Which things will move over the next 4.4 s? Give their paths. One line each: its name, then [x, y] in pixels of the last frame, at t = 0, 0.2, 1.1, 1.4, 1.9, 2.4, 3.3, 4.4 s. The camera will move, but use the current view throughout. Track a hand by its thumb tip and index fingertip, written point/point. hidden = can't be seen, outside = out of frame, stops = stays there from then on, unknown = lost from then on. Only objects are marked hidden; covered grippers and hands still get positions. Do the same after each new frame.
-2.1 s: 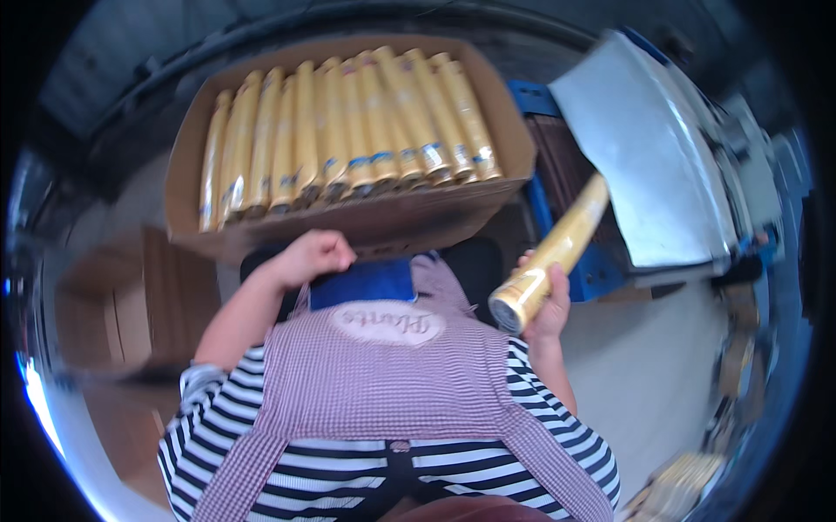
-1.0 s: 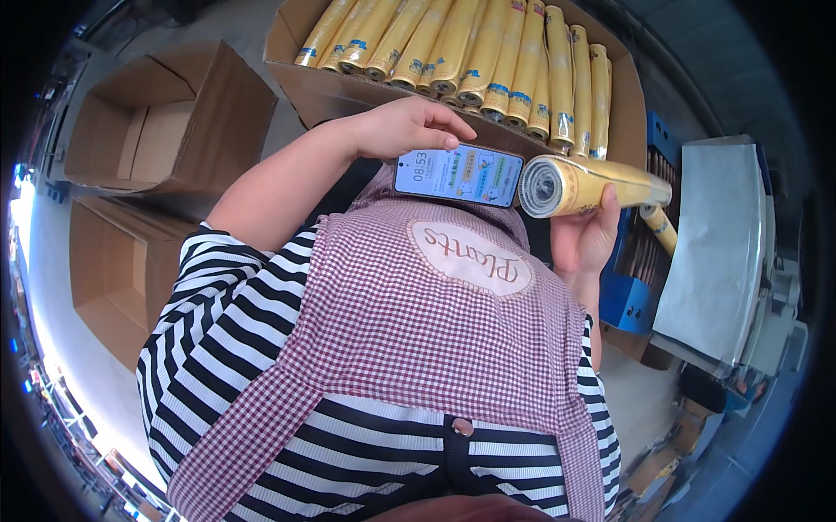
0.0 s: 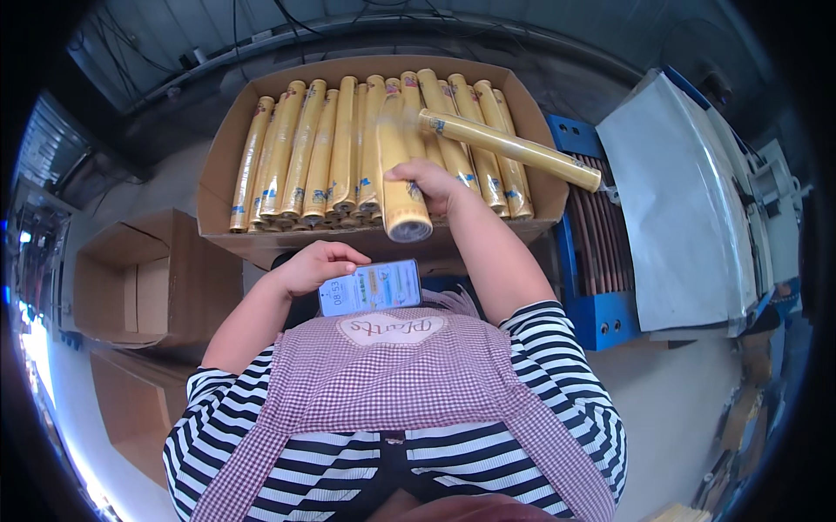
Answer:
smartphone: [370, 287] [368, 294] [389, 301] hidden hidden hidden hidden hidden
yellow shrink-wrapped roll: [398, 172] [423, 158] [406, 158] [406, 158] [406, 158] [406, 158] [406, 158] hidden
yellow shrink-wrapped roll: [515, 147] [515, 147] [515, 147] [515, 147] [433, 132] [341, 125] [369, 136] [374, 121]
yellow shrink-wrapped roll: hidden [606, 186] [613, 197] [612, 199] [517, 175] [450, 128] [449, 144] [458, 181]
left hand: [354, 269]/[367, 264] [357, 286]/[370, 271] [370, 309]/[374, 309] [391, 284]/[394, 279] [368, 176]/[391, 182] [305, 168]/[333, 174] [360, 182]/[379, 175] [405, 63]/[376, 39]
right hand: [387, 177]/[383, 178] [427, 178]/[424, 177] [578, 187]/[588, 161] [576, 203]/[573, 185] [427, 208]/[415, 190] [459, 188]/[443, 172] [458, 176]/[459, 170] [513, 317]/[509, 241]

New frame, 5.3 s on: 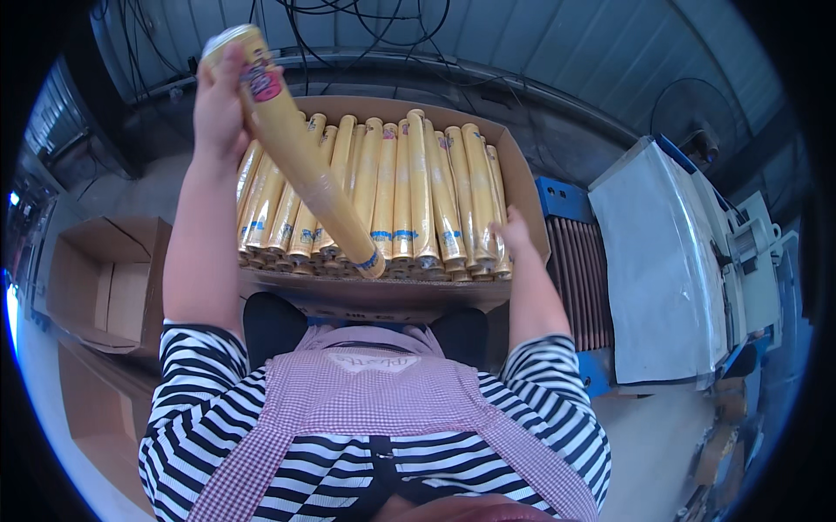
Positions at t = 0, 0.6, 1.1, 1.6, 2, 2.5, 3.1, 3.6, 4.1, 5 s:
yellow shrink-wrapped roll: [298, 157] [286, 181] [274, 192] [299, 210] [326, 216] [370, 237] [349, 182] stops
yellow shrink-wrapped roll: [479, 193] [480, 178] [463, 185] [479, 190] stops
yellow shrink-wrapped roll: hidden hidden hidden hidden [563, 301] [563, 301] [563, 301] [538, 303] [464, 247] [382, 240]
left hand: [230, 48]/[243, 44] [195, 103]/[218, 76] [150, 117]/[178, 102] [148, 130]/[188, 114] [205, 131]/[219, 126] [300, 150]/[282, 148] [352, 257]/[369, 237] [419, 291]/[425, 267] [363, 349]/[384, 310] [278, 265]/[311, 239]
right hand: [488, 223]/[511, 202] [481, 232]/[498, 222] [473, 224]/[488, 222] [516, 234]/[502, 238] [453, 268]/[452, 250] [457, 338]/[421, 310] [543, 329]/[521, 316] [503, 291]/[501, 281] [445, 241]/[456, 220] [551, 177]/[541, 178]

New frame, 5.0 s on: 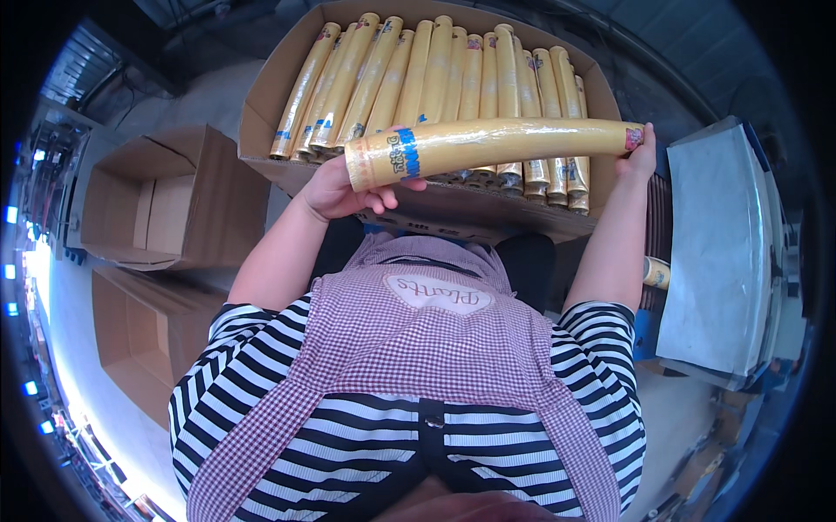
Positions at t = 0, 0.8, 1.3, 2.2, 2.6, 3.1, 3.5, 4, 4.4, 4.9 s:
yellow shrink-wrapped roll: [503, 141] [401, 74] [398, 73] [395, 80] stops
yellow shrink-wrapped roll: [657, 273] [637, 274] [596, 206] [549, 69] [527, 126] [499, 160] [379, 83] [336, 71] [329, 76] [318, 69]
left hand: [367, 155]/[405, 132] [382, 139]/[364, 102] [387, 127]/[386, 98] [445, 226]/[453, 198] [391, 242]/[405, 234] [389, 258]/[397, 183] [357, 194]/[346, 144] [312, 155]/[307, 124] [294, 130]/[298, 133] [289, 105]/[297, 110]
right hand: [648, 126]/[638, 124] [639, 267]/[628, 255] [560, 253]/[556, 235] [437, 221]/[464, 155] [682, 47]/[652, 22] [620, 75]/[598, 61] [430, 125]/[423, 96] [541, 232]/[541, 221] [553, 251]/[553, 242] [581, 293]/[582, 287]

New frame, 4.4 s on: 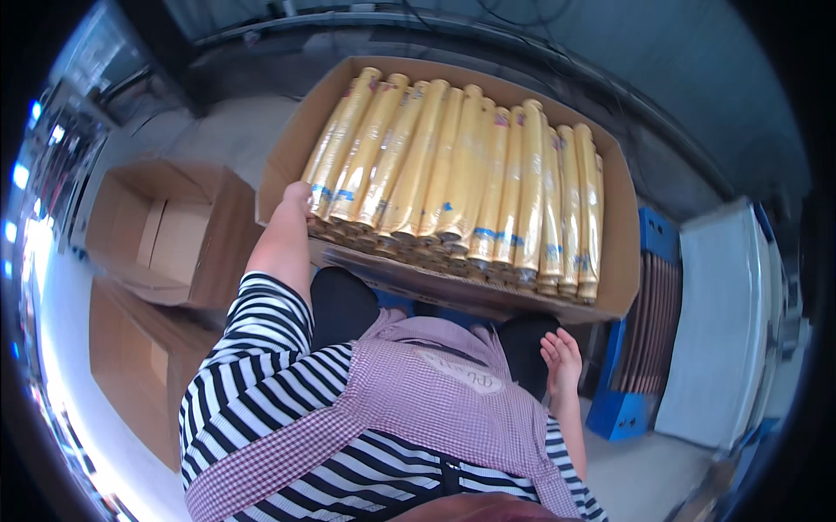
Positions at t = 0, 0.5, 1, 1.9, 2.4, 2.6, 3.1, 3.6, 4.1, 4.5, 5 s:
yellow shrink-wrapped roll: [340, 137] [329, 129] [321, 143] stops
yellow shrink-wrapped roll: hidden hidden hidden hidden hidden hidden hidden hidden [638, 343] [638, 343] [612, 333]
left hand: [301, 193]/[306, 196] [298, 167]/[305, 172] [432, 263]/[428, 262] [436, 261]/[435, 259] [499, 266]/[505, 267] [502, 281]/[501, 272] [499, 265]/[501, 253] [448, 257]/[447, 250] [428, 255]/[428, 250] [427, 237]/[423, 231] [469, 295]/[476, 283]
right hand: [559, 336]/[559, 326] [582, 369]/[583, 363] [559, 340]/[561, 332] [547, 334]/[549, 330] [542, 335]/[543, 332] [547, 335]/[550, 329] [554, 324]/[555, 319] [551, 317]/[555, 311] [540, 329]/[542, 323] [543, 332]/[552, 325] [626, 320]/[618, 307]

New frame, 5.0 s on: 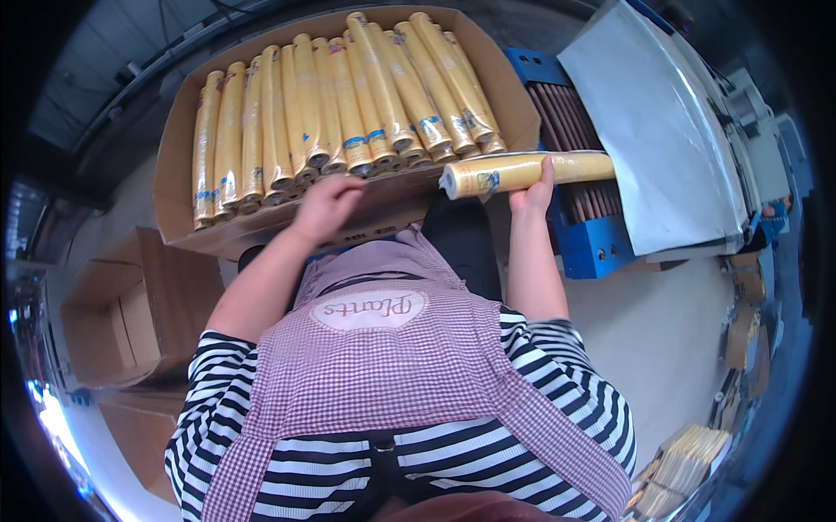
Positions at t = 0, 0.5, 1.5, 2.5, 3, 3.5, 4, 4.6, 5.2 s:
yellow shrink-wrapped roll: [529, 171] [456, 159] [398, 164] [309, 96] stops
yellow shrink-wrapped roll: hidden [602, 173] [602, 173] [523, 157] [400, 188] [367, 107] [352, 70] [338, 87] [338, 87]
yellow shrink-wrapped roll: hidden hidden hidden hidden hidden [474, 74] [474, 74] [456, 69] [473, 69]
left hand: [357, 195]/[360, 182] [286, 211]/[297, 201] [316, 267]/[353, 219] [432, 239]/[437, 177] [305, 293]/[296, 237] [360, 209]/[344, 162] [377, 136]/[358, 102] [430, 154]/[420, 105] [354, 181]/[348, 182]
right hand: [548, 159]/[536, 152] [400, 184]/[392, 159] [507, 129]/[504, 124] [443, 205]/[456, 182] [507, 115]/[509, 101] [460, 151]/[469, 138] [467, 204]/[467, 192] [456, 106]/[461, 88] [490, 114]/[487, 104]

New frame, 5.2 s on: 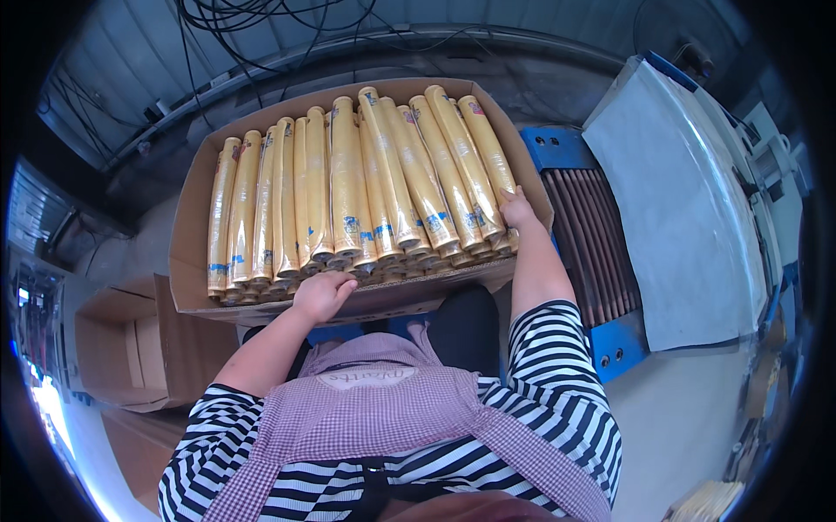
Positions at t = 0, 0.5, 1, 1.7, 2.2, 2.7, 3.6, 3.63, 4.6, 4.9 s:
yellow shrink-wrapped roll: hidden hidden [614, 283] [614, 283] [592, 295] [402, 313] [488, 164] [486, 159] [461, 167] [461, 167]
left hand: [355, 283]/[352, 280] [354, 292]/[352, 288] [354, 293]/[351, 291] [355, 288]/[352, 285] [354, 293]/[352, 289] [333, 187]/[339, 171] [360, 279]/[358, 262] [353, 282]/[351, 268] [349, 288]/[347, 290] [349, 296]/[349, 295]
right hand: [504, 201]/[502, 188] [529, 215]/[521, 217] [521, 206]/[515, 206] [609, 303]/[578, 296] [582, 286]/[570, 281] [496, 423]/[480, 384] [524, 261]/[526, 228] [520, 251]/[523, 218] [464, 270]/[468, 265] [465, 271]/[469, 267]

